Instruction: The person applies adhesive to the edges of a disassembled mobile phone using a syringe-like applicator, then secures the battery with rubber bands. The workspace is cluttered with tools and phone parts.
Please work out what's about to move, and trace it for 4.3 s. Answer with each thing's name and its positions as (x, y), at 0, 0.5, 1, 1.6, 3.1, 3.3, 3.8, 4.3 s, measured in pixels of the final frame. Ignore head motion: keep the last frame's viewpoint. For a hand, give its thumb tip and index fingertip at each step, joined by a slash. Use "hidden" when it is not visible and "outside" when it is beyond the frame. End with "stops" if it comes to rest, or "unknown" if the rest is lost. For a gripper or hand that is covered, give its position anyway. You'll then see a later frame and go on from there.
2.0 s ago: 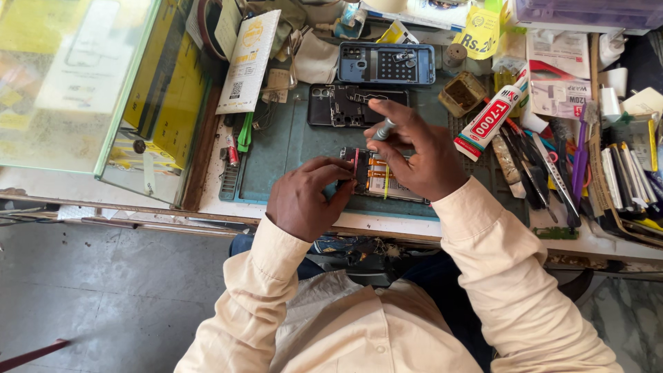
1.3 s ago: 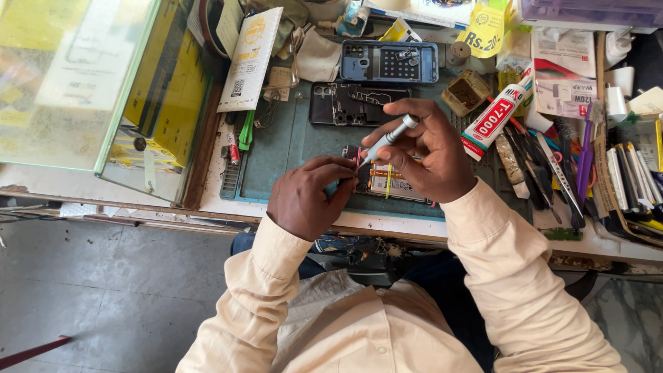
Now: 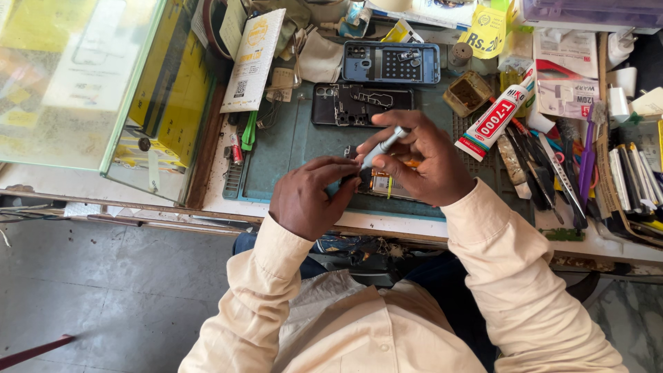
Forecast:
silver precision screwdriver: (380, 149) (393, 157) (384, 168) (379, 175) stops
right hand: (378, 162)/(379, 119) (391, 167)/(392, 122) (384, 177)/(381, 135) (382, 184)/(369, 148) (377, 188)/(364, 151) (383, 187)/(367, 148) stops

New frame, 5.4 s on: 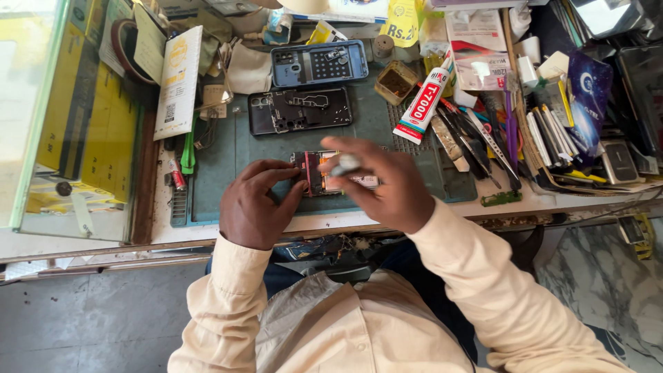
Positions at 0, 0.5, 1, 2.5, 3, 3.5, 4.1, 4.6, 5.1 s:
left hand: (303, 183)/(296, 171) (304, 184)/(299, 171) (302, 183)/(298, 170) (305, 194)/(300, 182) (310, 192)/(303, 181) (313, 197)/(306, 185) (308, 196)/(303, 185) (311, 195)/(306, 184) (307, 190)/(300, 177)

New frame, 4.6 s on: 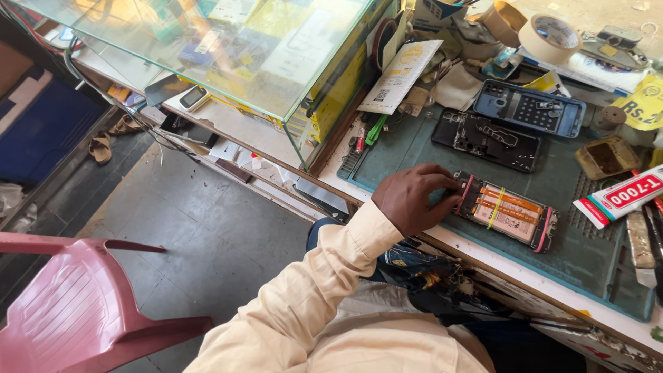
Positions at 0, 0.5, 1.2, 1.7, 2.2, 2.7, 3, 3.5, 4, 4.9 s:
silver precision screwdriver: hidden hidden hidden hidden outside (644, 69) (606, 79) (617, 84) (606, 84) (561, 118)
blue phone case: (529, 109) (529, 109) (529, 109) (529, 109) (529, 109) (529, 109) (529, 109) (529, 109) (529, 109) (512, 98)
left hand: (458, 200)/(455, 190) (458, 194)/(456, 181) (451, 193)/(453, 181) (451, 193)/(451, 180) (448, 195)/(448, 183) (446, 191)/(447, 182) (447, 187)/(449, 180) (425, 173)/(443, 162) (429, 176)/(441, 168) (428, 177)/(438, 171)
right hand: (608, 219)/(605, 210) (656, 276)/(652, 265) outside outside outside (602, 84)/(628, 54) (578, 91)/(637, 46) (593, 96)/(644, 58) (583, 93)/(635, 55) (552, 127)/(566, 120)

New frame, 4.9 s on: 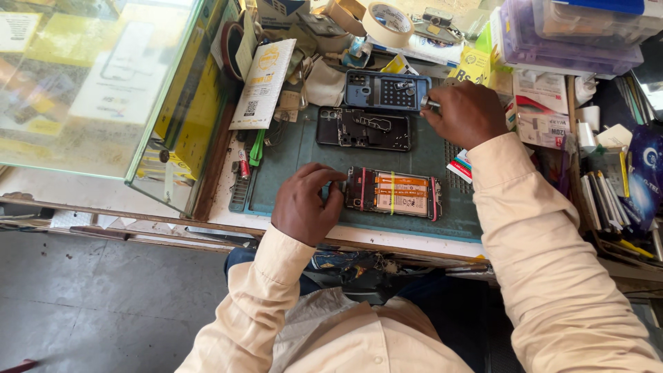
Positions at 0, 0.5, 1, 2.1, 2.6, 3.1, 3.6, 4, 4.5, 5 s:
silver precision screwdriver: (430, 103) (433, 124) (426, 155) (427, 127) (436, 130) (465, 151) (453, 158) (448, 145) (429, 117) (434, 118)
blue phone case: (387, 91) (380, 107) (374, 140) stops
left hand: (335, 186)/(343, 178) (334, 184)/(342, 177) (335, 186)/(343, 178) (336, 187)/(344, 178) (338, 187)/(344, 179) (340, 186)/(345, 178) (342, 186)/(345, 179) (342, 188)/(345, 179) (345, 182)/(346, 171) (394, 157)/(387, 138)
right hand: (425, 112)/(434, 103) (420, 132)/(431, 130) (415, 164)/(423, 154) (415, 140)/(419, 125) (427, 136)/(435, 122) (454, 157)/(462, 143) (441, 168)/(449, 150) (441, 149)/(448, 136) (420, 120)/(431, 109) (425, 118)/(438, 110)

